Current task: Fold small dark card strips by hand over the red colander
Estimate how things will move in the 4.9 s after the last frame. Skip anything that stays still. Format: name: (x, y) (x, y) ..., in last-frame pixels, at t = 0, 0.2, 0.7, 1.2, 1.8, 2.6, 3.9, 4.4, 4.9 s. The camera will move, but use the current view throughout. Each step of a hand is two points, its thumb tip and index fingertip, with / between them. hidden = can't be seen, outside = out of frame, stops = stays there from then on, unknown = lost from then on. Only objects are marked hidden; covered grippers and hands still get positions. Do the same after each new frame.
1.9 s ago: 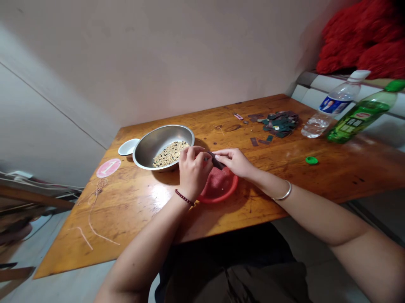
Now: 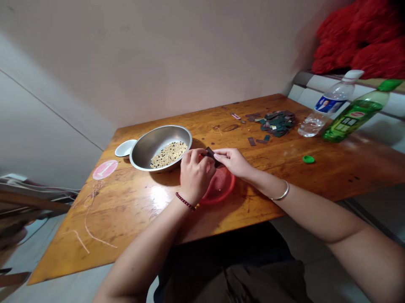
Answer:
right hand: (211, 157)/(205, 154) (211, 156)/(206, 155) (211, 156)/(206, 155) (211, 156)/(206, 154) (212, 155)/(206, 154) (212, 156)/(207, 153) (215, 150)/(213, 149) (210, 156)/(211, 157) (211, 157)/(210, 157)

